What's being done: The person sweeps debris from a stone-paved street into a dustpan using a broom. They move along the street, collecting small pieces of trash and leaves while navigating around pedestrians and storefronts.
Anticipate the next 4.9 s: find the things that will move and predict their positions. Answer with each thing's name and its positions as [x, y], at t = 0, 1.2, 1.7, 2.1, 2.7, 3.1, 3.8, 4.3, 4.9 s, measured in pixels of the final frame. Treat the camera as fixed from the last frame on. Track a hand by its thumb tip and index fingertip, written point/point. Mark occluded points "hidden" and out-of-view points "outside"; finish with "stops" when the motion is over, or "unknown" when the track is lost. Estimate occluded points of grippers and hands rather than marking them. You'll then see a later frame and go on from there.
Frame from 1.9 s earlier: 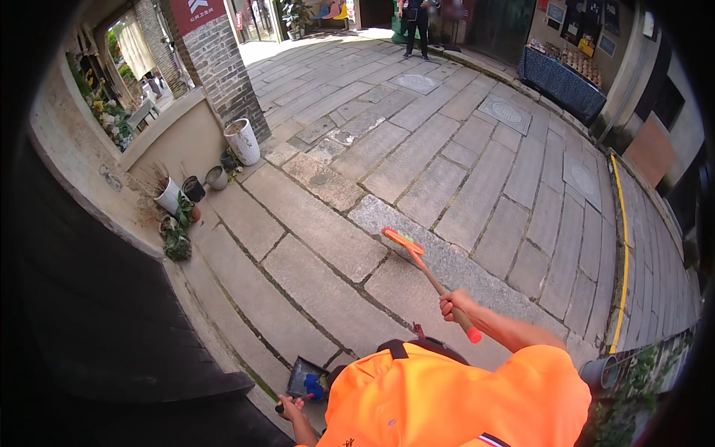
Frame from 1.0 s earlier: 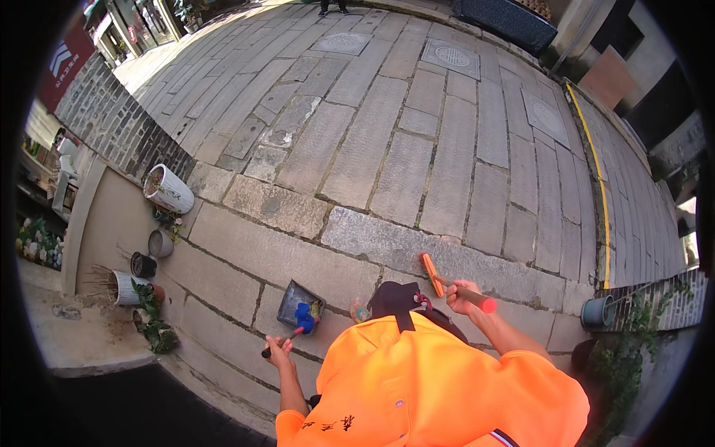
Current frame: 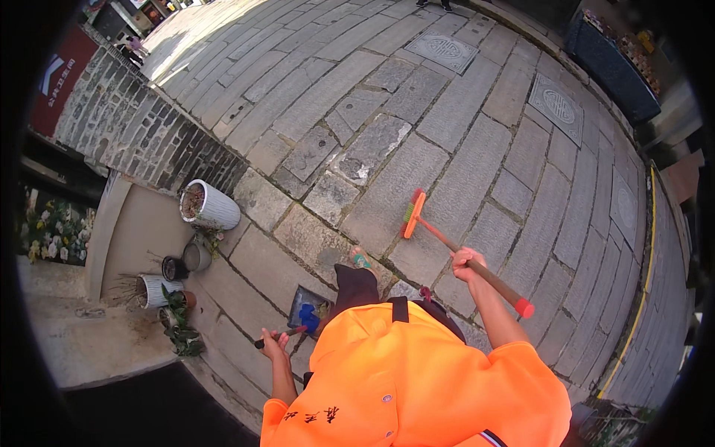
orange broom with wooden handle: [452, 247] [406, 78] [336, 47] [294, 39] [242, 34] [229, 32] [196, 44] [190, 68] [181, 57]
dark dustpan with blue handle joint: [308, 314] [287, 121] [258, 90] [234, 83] [201, 80] [191, 72] [187, 75] [185, 87] [183, 89]
left hand: [263, 329]/[269, 331] [264, 131]/[269, 134] [234, 102]/[239, 104] [210, 92]/[214, 95] [191, 86]/[194, 87] [185, 77]/[188, 78] [183, 79]/[185, 80] [182, 89]/[185, 90] [183, 87]/[185, 88]
right hand: [463, 246]/[451, 250] [400, 77]/[399, 75] [333, 45]/[332, 45] [289, 40]/[291, 39] [245, 30]/[243, 33] [232, 30]/[232, 30] [204, 36]/[205, 38] [200, 55]/[198, 57] [186, 48]/[187, 48]

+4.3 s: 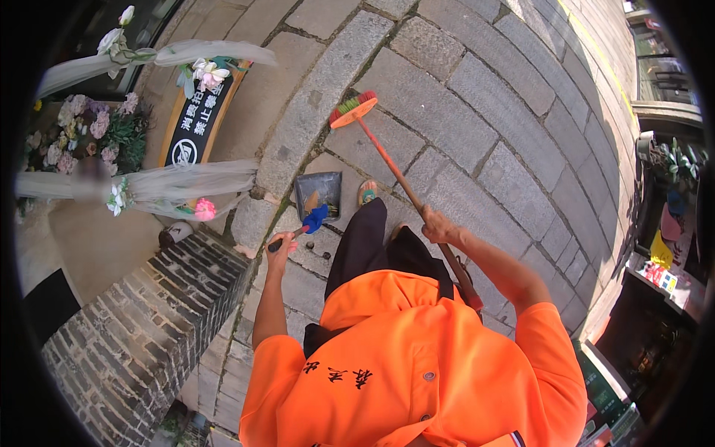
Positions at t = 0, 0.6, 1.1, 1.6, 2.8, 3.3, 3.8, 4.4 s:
orange broom with wooden handle: [402, 181] [443, 150] [408, 244] [524, 186] [578, 139] [609, 98] [614, 62] [601, 10]
dark dustpan with blue handle joint: [318, 203] [311, 202] [311, 207] [370, 193] [516, 47] [543, 4] outside outside
left hand: [288, 235]/[291, 236] [288, 245]/[290, 246] [282, 247]/[285, 248] [339, 197]/[341, 204] [500, 8]/[494, 13] outside outside outside
right hand: [430, 225]/[430, 211] [467, 190]/[468, 187] [464, 268]/[449, 261] [536, 233]/[529, 221] [582, 136]/[582, 137] [608, 93]/[608, 93] [610, 58]/[611, 58] [599, 8]/[600, 8]

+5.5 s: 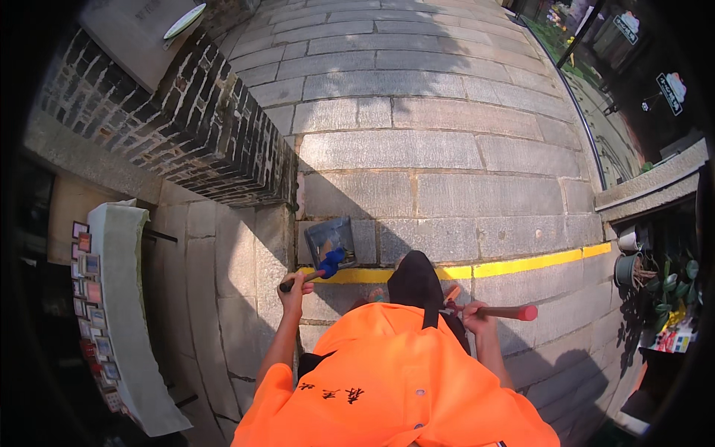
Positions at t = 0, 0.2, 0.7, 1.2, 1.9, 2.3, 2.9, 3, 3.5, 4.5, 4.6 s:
orange broom with wooden handle: [483, 311] [484, 234] [444, 130] [415, 71] [380, 14] [345, 9] outside outside outside outside outside
dark dustpan with blue handle joint: [331, 248] [330, 198] [326, 135] [321, 78] [301, 42] [290, 39] [264, 20] [263, 17] [258, 9] outside outside
left hand: [300, 273]/[303, 276] [301, 216]/[304, 220] [307, 140]/[308, 145] [306, 80]/[308, 84] [293, 45]/[296, 47] [280, 41]/[282, 42] [256, 23]/[258, 24] [253, 20]/[255, 21] [248, 11]/[249, 12] outside outside
right hand: [481, 298]/[482, 303] [477, 234]/[479, 235] [455, 125]/[454, 125] [422, 67]/[417, 69] [374, 17]/[375, 15] [350, 4]/[348, 7] outside outside outside outside outside

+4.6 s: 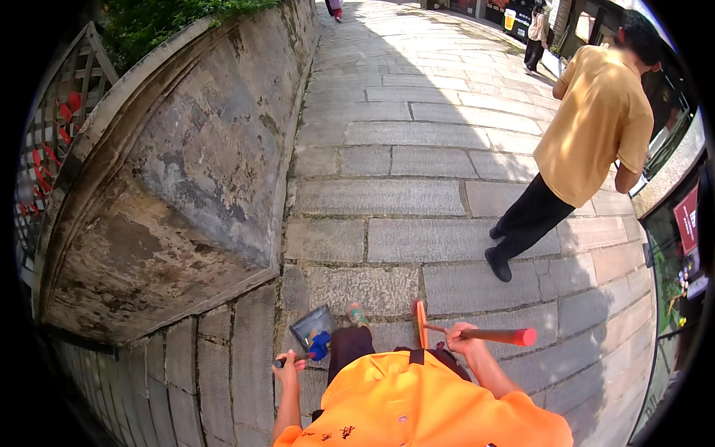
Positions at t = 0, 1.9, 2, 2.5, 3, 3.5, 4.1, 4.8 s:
orange broom with wooden handle: [464, 333] [363, 73] [360, 71] [342, 60] [335, 59] [325, 66] [337, 50] [349, 40]
dark dustpan with blue handle joint: [316, 335] [315, 96] [315, 91] [313, 86] [309, 89] [302, 94] [307, 86] [320, 61]
left hand: [291, 350]/[292, 354] [304, 99]/[304, 102] [304, 95]/[304, 98] [302, 88]/[301, 91] [299, 92]/[299, 95] [289, 96]/[290, 100] [298, 86]/[297, 88] [314, 64]/[315, 65]
right hand: [459, 320]/[462, 324] [374, 77]/[375, 78] [371, 74]/[373, 75] [350, 63]/[352, 64] [357, 44]/[356, 48] [341, 60]/[341, 62] [355, 43]/[356, 45] [361, 34]/[362, 38]

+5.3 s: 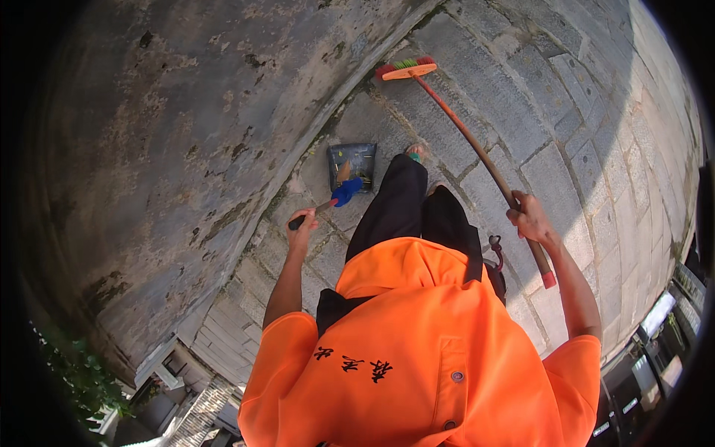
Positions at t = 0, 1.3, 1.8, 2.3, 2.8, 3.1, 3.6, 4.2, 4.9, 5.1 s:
orange broom with wooden handle: [483, 156] [347, 267] [395, 286] [505, 264] [574, 184] [596, 139] [611, 46] [585, 6] outside outside
dark dustpan with blue handle joint: [351, 174] [297, 240] [305, 237] [379, 177] [492, 63] [512, 27] outside outside outside outside
left hand: [311, 212]/[311, 213] [261, 270]/[262, 270] [277, 260]/[277, 261] [315, 218]/[315, 218] [441, 64]/[437, 67] [478, 18]/[475, 18] outside outside outside outside
right hand: [512, 215]/[510, 210] [386, 312]/[385, 301] [433, 351]/[432, 339] [483, 329]/[484, 323] [558, 233]/[554, 232] [584, 185]/[580, 185] [615, 68]/[613, 70] [624, 38]/[618, 40] [609, 27]/[606, 28] [634, 33]/[629, 34]

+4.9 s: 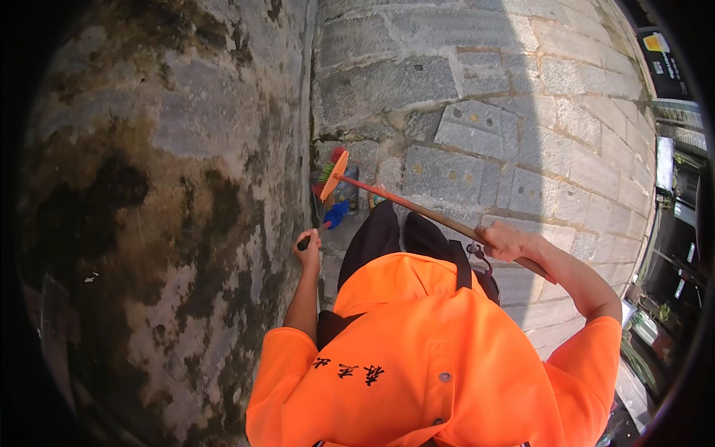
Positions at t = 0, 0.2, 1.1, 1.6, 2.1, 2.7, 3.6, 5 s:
orange broom with wooden handle: [430, 213] [442, 226] [532, 51] [509, 33] outside outside outside hidden
dark dustpan with blue handle joint: [337, 202] [335, 197] [366, 39] outside outside outside hidden hidden
left hand: [314, 229]/[314, 231] [316, 223]/[316, 226] [332, 54]/[331, 59] outside outside outside unknown
right hand: [488, 253]/[485, 244] [521, 282]/[516, 271] [550, 84]/[542, 83] [513, 34]/[507, 34] outside outside outside unknown

